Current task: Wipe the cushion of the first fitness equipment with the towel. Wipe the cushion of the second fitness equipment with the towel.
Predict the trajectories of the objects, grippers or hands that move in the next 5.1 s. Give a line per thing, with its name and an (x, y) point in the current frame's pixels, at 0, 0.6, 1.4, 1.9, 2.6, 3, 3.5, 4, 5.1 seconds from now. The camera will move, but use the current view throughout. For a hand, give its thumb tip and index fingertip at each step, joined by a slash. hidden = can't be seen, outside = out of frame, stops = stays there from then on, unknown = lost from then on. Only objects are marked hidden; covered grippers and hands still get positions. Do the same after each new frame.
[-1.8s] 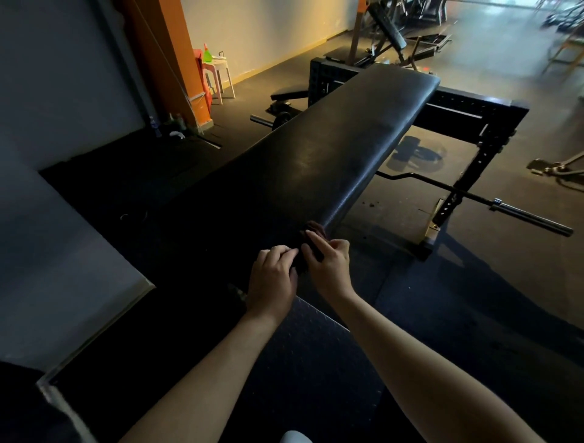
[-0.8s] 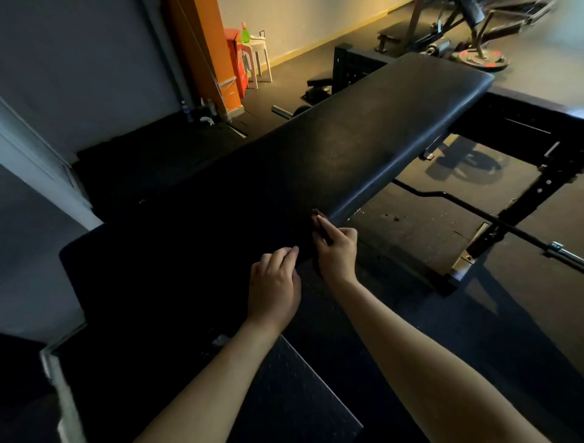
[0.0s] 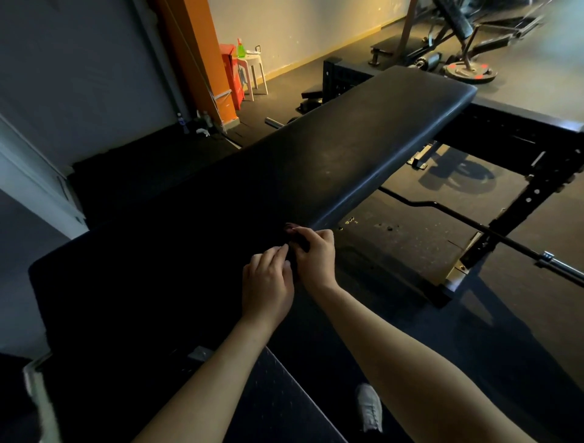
reddish-brown towel: (297, 237) (343, 196) (390, 166) (402, 150) (439, 120) (452, 107) (471, 93) (539, 103) outside
left hand: (285, 264)/(282, 247) (334, 219)/(328, 209) (366, 188)/(356, 185) (393, 165)/(385, 162) (428, 125)/(423, 123) (450, 106)/(442, 111) (471, 88)/(461, 92) (543, 91)/(547, 85) outside
right hand: (294, 241)/(296, 227) (343, 200)/(344, 189) (386, 160)/(387, 154) (405, 143)/(407, 138) (443, 114)/(443, 110) (456, 104)/(457, 101) (477, 86)/(476, 83) (545, 96)/(537, 96) outside

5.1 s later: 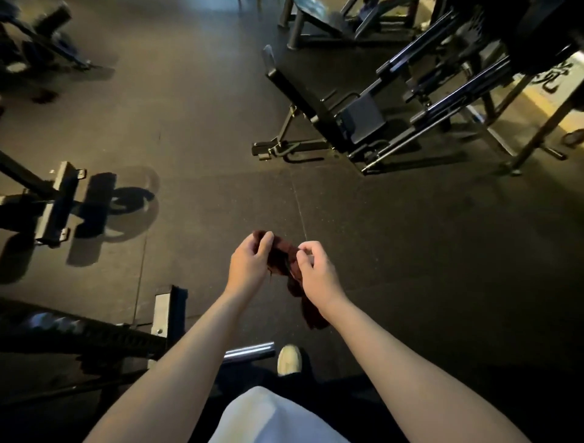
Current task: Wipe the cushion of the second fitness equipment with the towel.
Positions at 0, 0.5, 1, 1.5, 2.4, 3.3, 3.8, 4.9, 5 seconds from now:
reddish-brown towel: (287, 265) (293, 173) (270, 96) (200, 56) outside outside outside outside outside
left hand: (270, 235)/(273, 249) (282, 162)/(298, 169) (256, 89)/(261, 80) (194, 52)/(188, 47) outside outside outside outside outside
right hand: (302, 251)/(297, 249) (302, 158)/(297, 148) (281, 87)/(275, 81) (209, 49)/(201, 42) outside outside outside outside outside

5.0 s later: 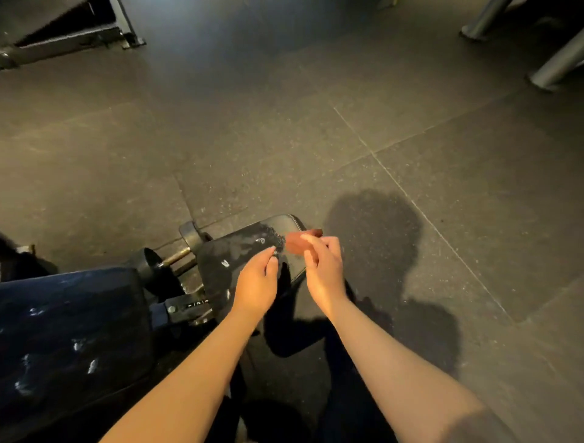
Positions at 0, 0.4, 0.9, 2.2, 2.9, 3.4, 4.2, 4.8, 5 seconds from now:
reddish-brown towel: (300, 241) (290, 227) (288, 228) (292, 268) (291, 267) (278, 258) (264, 246) (265, 237) (277, 232)
left hand: (272, 258)/(273, 246) (280, 238)/(287, 236) (277, 244)/(282, 233) (270, 283)/(277, 269) (256, 270)/(262, 259) (251, 257)/(259, 249) (266, 254)/(261, 237) (265, 244)/(260, 227) (281, 240)/(282, 224)
right hand: (309, 253)/(302, 238) (291, 228)/(286, 216) (286, 228)/(281, 220) (283, 280)/(281, 269) (273, 277)/(271, 267) (261, 273)/(258, 261) (284, 245)/(282, 233) (287, 240)/(287, 229) (293, 237)/(289, 223)

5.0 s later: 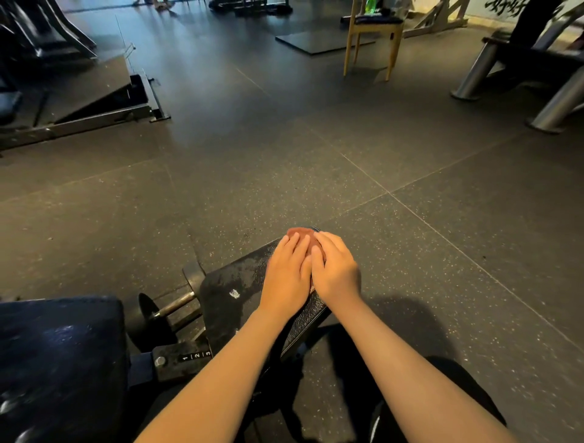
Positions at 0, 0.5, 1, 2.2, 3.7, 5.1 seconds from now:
reddish-brown towel: (299, 246) (291, 244) (280, 253) (263, 285) (280, 326) (260, 310)
left hand: (306, 253)/(305, 238) (294, 245)/(291, 231) (282, 255)/(278, 239) (271, 301)/(268, 280) (249, 364)/(242, 341) (225, 348)/(226, 331)
right hand: (321, 248)/(314, 234) (317, 246)/(314, 234) (305, 255)/(301, 243) (281, 277)/(276, 264) (301, 343)/(280, 321) (260, 317)/(253, 299)

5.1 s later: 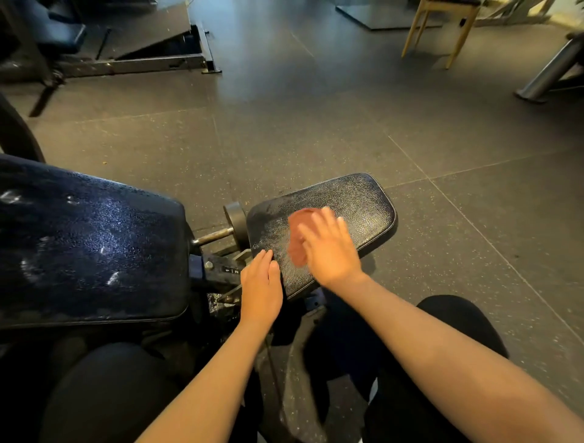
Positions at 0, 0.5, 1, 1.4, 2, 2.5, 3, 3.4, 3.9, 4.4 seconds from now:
reddish-brown towel: (308, 235) (317, 213) (304, 205) (284, 207) (257, 224) (269, 247) (300, 241) (288, 252) (301, 249) (302, 265)
left hand: (271, 261)/(271, 251) (270, 250)/(269, 241) (267, 228)/(268, 221) (255, 233)/(255, 226) (233, 233)/(236, 226) (256, 250)/(260, 243) (280, 264)/(277, 250) (271, 259)/(275, 248) (273, 263)/(279, 255) (286, 257)/(288, 244)
right hand: (308, 240)/(302, 225) (312, 218)/(316, 198) (295, 211)/(299, 189) (278, 210)/(279, 189) (250, 234)/(246, 226) (273, 260)/(269, 249) (306, 249)/(301, 229) (294, 261)/(289, 247) (310, 239)/(312, 219) (308, 238)/(299, 231)

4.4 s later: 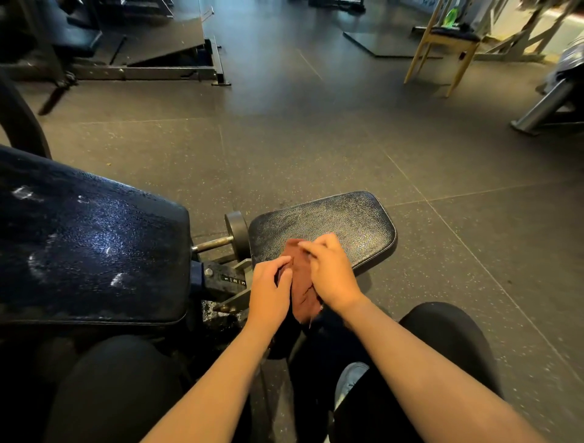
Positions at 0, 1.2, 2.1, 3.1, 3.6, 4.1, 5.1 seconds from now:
reddish-brown towel: (302, 278) (306, 261) (331, 230) (367, 227) (361, 234) (363, 243) (315, 255)
left hand: (287, 269)/(289, 256) (284, 263)/(289, 243) (281, 262)/(280, 254) (298, 265)/(297, 252) (305, 268)/(305, 256) (305, 269)/(305, 257) (275, 278)/(276, 265)
right hand: (310, 251)/(301, 243) (298, 263)/(295, 246) (309, 241)/(317, 218) (347, 243)/(356, 219) (345, 251)/(348, 228) (344, 267)/(348, 240) (299, 281)/(301, 258)

